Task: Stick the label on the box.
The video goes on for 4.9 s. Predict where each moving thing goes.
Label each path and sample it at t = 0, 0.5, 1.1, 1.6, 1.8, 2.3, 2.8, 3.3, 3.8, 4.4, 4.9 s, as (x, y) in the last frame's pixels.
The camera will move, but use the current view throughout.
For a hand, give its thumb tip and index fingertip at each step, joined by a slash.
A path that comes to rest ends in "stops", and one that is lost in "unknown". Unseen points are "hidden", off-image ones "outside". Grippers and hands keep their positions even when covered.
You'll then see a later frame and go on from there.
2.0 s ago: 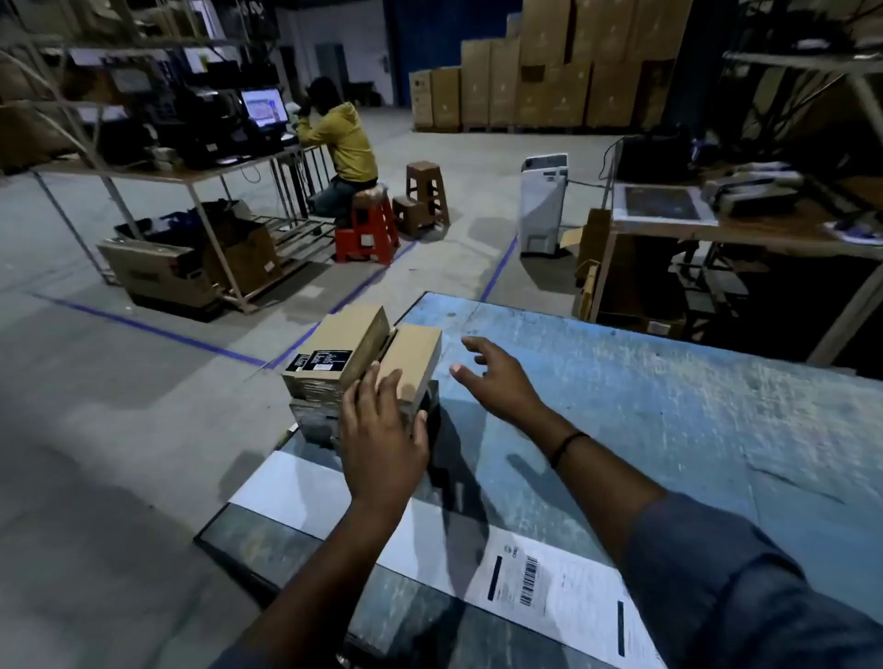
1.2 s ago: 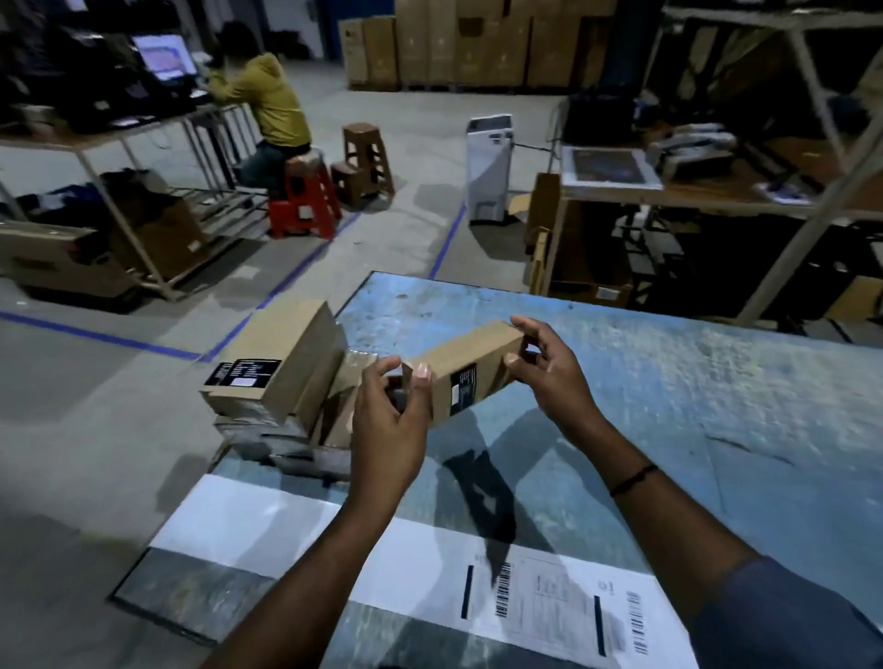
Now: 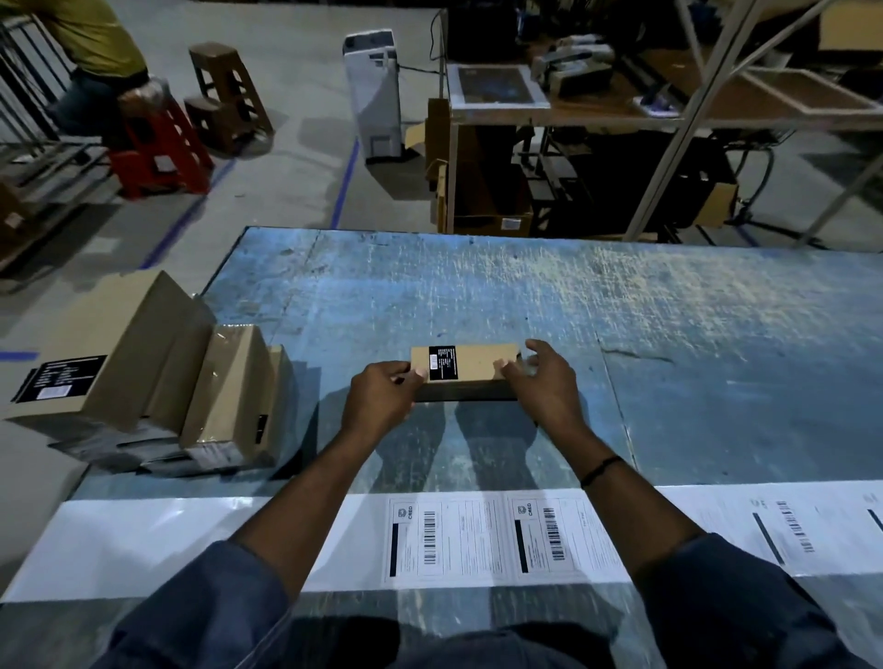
white shipping label with barcode: (447, 538) (447, 538) (426, 550) (422, 559) (422, 557) (422, 548) (432, 541) (490, 537) (575, 511) (468, 498) (507, 478)
long white label backing strip: (504, 538) (504, 538) (474, 542) (462, 545) (462, 544) (460, 540) (436, 530) (449, 502) (469, 501) stops
left hand: (423, 367)/(417, 371) (369, 503)/(376, 472) (379, 509)/(380, 506) (392, 517)/(393, 531) (392, 516)/(397, 526) (393, 521)/(402, 530) (369, 498)/(381, 496) (357, 475)/(369, 468) (367, 484)/(396, 427) (446, 479)/(449, 460) (472, 455)/(470, 425)
right hand: (503, 362)/(526, 343) (429, 523)/(431, 487) (413, 528)/(426, 510) (385, 533)/(410, 543) (402, 530)/(409, 539) (398, 528)/(407, 544) (444, 523)/(440, 550) (544, 532)/(534, 540) (619, 520)/(609, 509) (541, 464)/(526, 475) (537, 453)/(534, 455)

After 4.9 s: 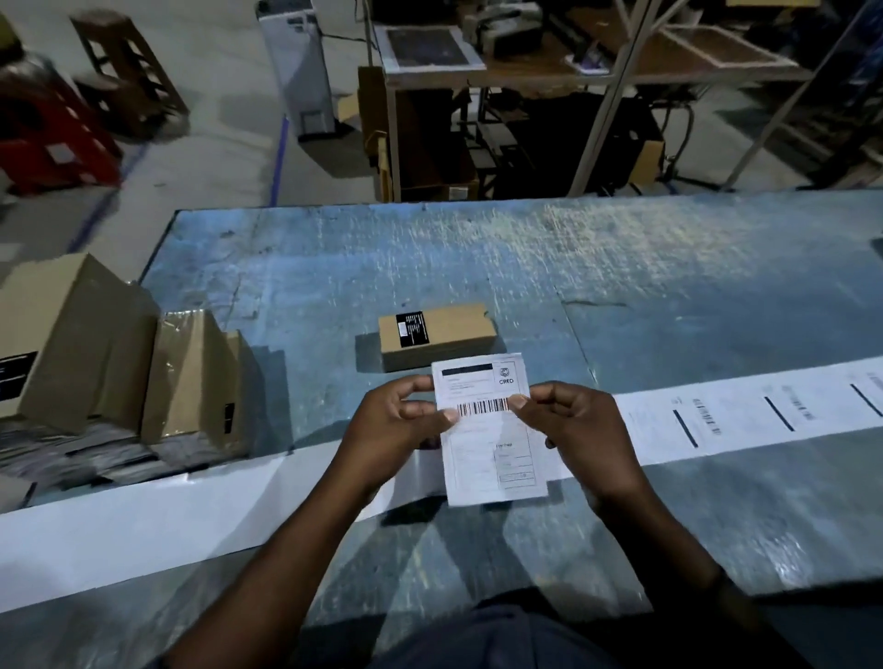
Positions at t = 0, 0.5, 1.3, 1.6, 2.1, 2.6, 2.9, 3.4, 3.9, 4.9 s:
white shipping label with barcode: (490, 429) (483, 374) (459, 326) (459, 326) (458, 329) (459, 333) (459, 333) (451, 334) (456, 347) (448, 353)
left hand: (454, 412)/(447, 384) (446, 366)/(423, 344) (411, 320)/(402, 312) (420, 319)/(403, 314) (422, 322)/(404, 314) (423, 322)/(406, 315) (422, 321)/(407, 314) (424, 343)/(442, 317) (436, 328)/(439, 306) (425, 317)/(413, 316)
right hand: (516, 399)/(514, 402) (511, 352)/(513, 352) (484, 311)/(484, 313) (483, 312)/(485, 314) (481, 310)/(486, 313) (486, 314)/(485, 321) (480, 312)/(497, 323) (472, 357)/(461, 322) (466, 328)/(449, 307) (440, 315)/(433, 314)

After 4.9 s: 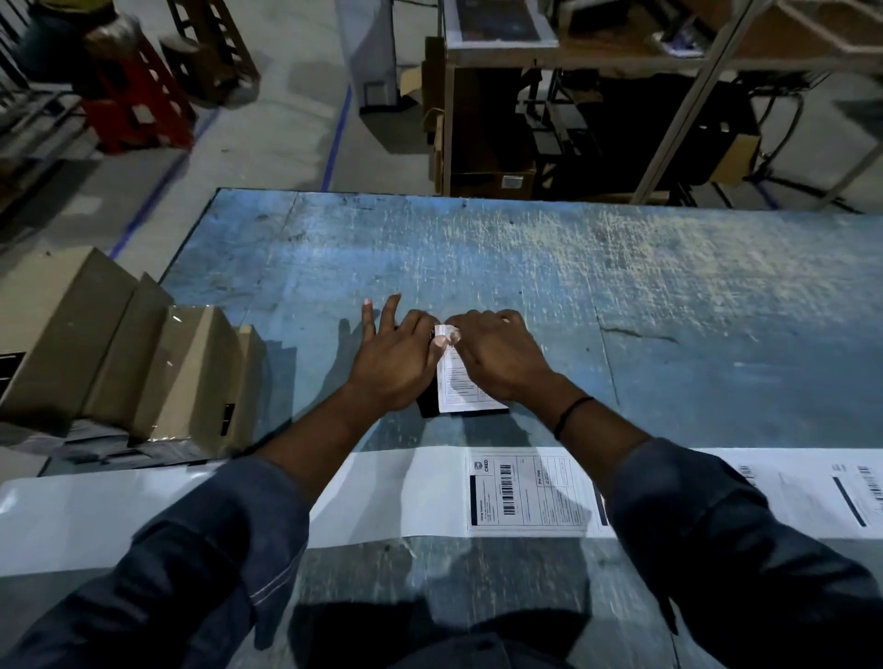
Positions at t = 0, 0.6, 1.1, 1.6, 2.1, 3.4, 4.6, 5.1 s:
small brown cardboard box with black sticker: (455, 353) (466, 357) (464, 360) (463, 348) (465, 343) (468, 342) (460, 385) (450, 389)
white shipping label with barcode: (462, 375) (476, 365) (477, 341) (473, 336) (469, 331) (469, 326) (464, 381) (462, 384)
left hand: (440, 336)/(430, 328) (418, 389)/(441, 339) (434, 363)/(449, 331) (446, 368)/(455, 315) (440, 351)/(452, 322) (432, 343)/(431, 297) (449, 403)/(435, 352) (413, 404)/(431, 375)
right hand: (457, 334)/(451, 329) (529, 373)/(521, 320) (490, 381)/(479, 326) (483, 360)/(469, 312) (491, 354)/(474, 313) (499, 339)/(491, 305) (481, 412)/(486, 346) (475, 406)/(500, 338)

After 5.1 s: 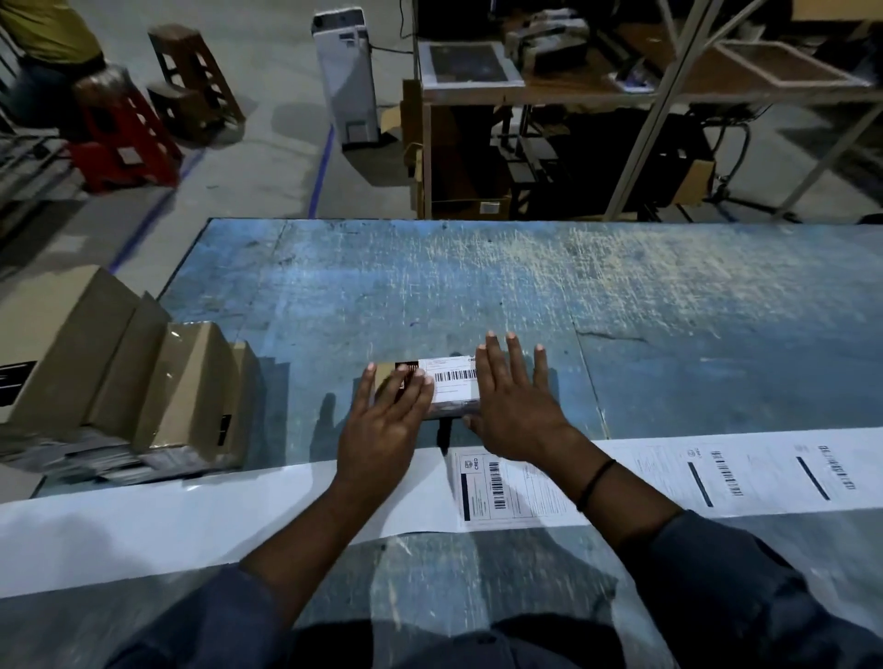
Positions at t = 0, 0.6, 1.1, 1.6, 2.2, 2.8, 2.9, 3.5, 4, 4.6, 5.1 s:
small brown cardboard box with black sticker: (439, 386) (543, 347) (717, 325) (718, 340) stops
small brown cardboard box with black sticker: (189, 396) (189, 396) (189, 396) (189, 396) (189, 396) (207, 390) (227, 383) (427, 379) (489, 345) stops
white shipping label with barcode: (450, 383) (553, 359) (722, 335) (725, 346) stops
white shipping label with barcode: (517, 488) (517, 488) (517, 488) (517, 488) (517, 488) (517, 488) (517, 488) (517, 488) (517, 488) (517, 488) (492, 477)
left hand: (404, 406)/(421, 378) (508, 358)/(507, 355) (680, 353)/(659, 312) (585, 384)/(574, 387) (293, 458)/(291, 450) (207, 440)/(135, 456) (229, 437)/(155, 441) (364, 396)/(341, 368) (436, 354)/(431, 311) (452, 446)/(435, 413) (451, 478)/(443, 467)
right hand: (463, 407)/(484, 341) (541, 382)/(557, 336) (697, 352)/(729, 327) (623, 377)/(637, 345) (343, 426)/(338, 397) (192, 345)/(203, 313) (218, 337)/(231, 308) (470, 388)/(482, 366) (521, 358)/(531, 331) (527, 405)/(528, 383) (475, 479)/(483, 478)

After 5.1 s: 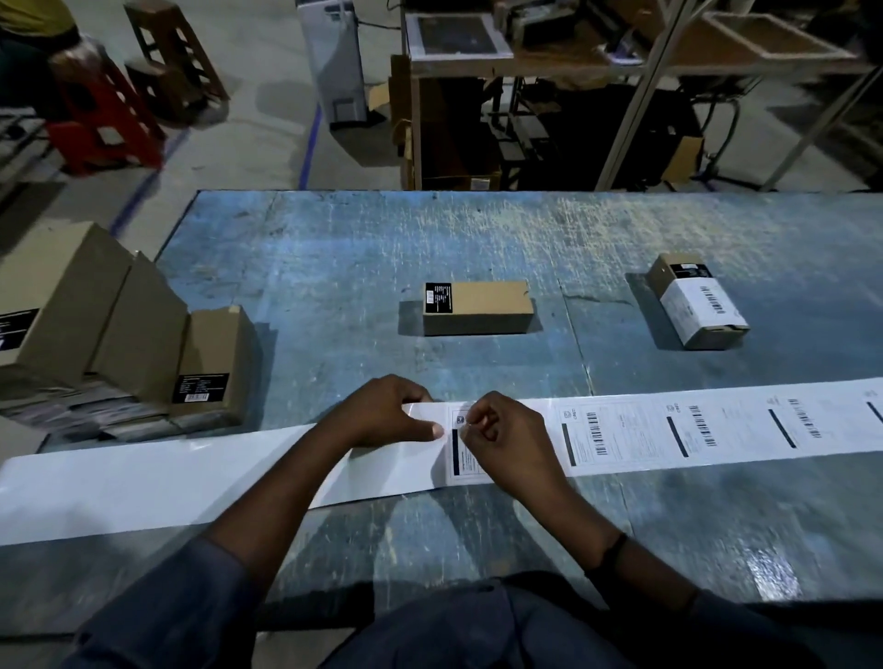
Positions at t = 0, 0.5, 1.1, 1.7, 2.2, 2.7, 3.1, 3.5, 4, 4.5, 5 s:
white shipping label with barcode: (483, 444) (488, 446) (479, 452) (505, 432) (582, 408) (491, 398) (470, 407) (494, 428) (504, 349) (480, 331) (483, 332)
long white label backing strip: (439, 448) (436, 444) (435, 444) (440, 420) (442, 419) (447, 444) stops
left hand: (443, 428)/(434, 418) (430, 418)/(437, 416) (417, 418)/(427, 412) (375, 405)/(385, 398) (349, 408)/(363, 393) (499, 417)/(497, 372) (445, 399)/(449, 378) (471, 397)/(463, 330) (453, 308)/(446, 284) (446, 294)/(445, 280) (458, 296)/(449, 282)
right hand: (465, 428)/(473, 427) (437, 422)/(458, 426) (457, 423)/(458, 434) (538, 406)/(539, 415) (639, 378)/(638, 383) (488, 367)/(488, 379) (522, 371)/(532, 355) (521, 373)/(525, 376) (547, 308)/(546, 308) (518, 288)/(519, 289) (517, 288)/(518, 286)

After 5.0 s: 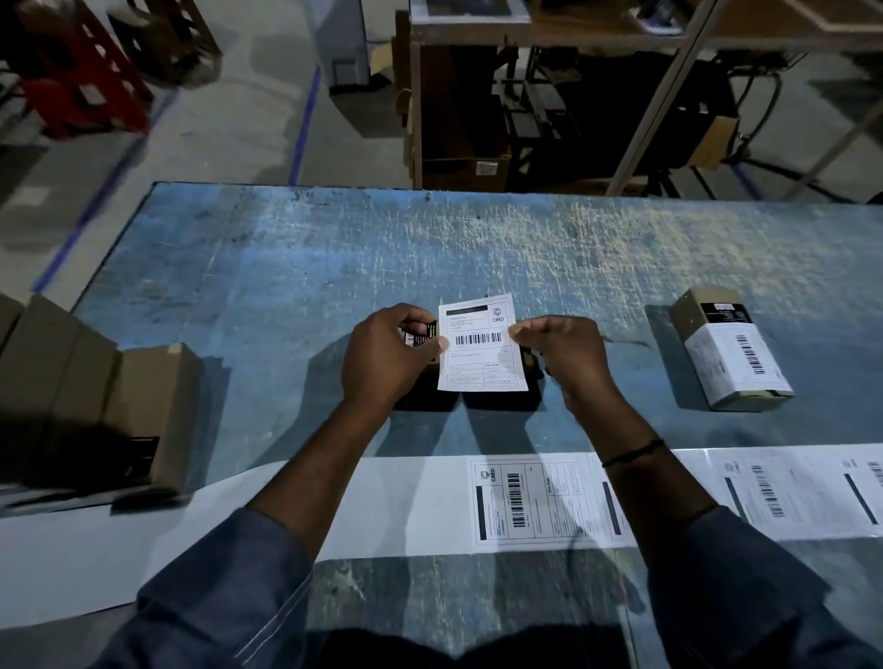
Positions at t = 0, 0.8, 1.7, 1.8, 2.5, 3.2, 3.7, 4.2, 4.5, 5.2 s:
small brown cardboard box with black sticker: (435, 348) (435, 348) (465, 355) (464, 354) (467, 359) (469, 360) (473, 358) (476, 359) stops
white shipping label with barcode: (480, 343) (474, 341) (473, 351) (478, 364) (477, 367) (479, 367) (484, 311) (483, 341) stops
left hand: (442, 342)/(431, 324) (437, 337)/(440, 326) (448, 338)/(454, 317) (443, 340)/(446, 316) (447, 333)/(453, 317) (423, 374)/(454, 327) (443, 354)/(441, 334) (452, 370)/(462, 319) (453, 362)/(457, 325) (479, 358)/(455, 329)
right hand: (514, 334)/(515, 332) (458, 365)/(455, 334) (485, 338)/(473, 330) (501, 333)/(481, 334) (506, 336)/(494, 310) (522, 389)/(516, 338) (515, 353)/(514, 334) (509, 366)/(493, 326) (511, 377)/(494, 333) (489, 358)/(492, 330)

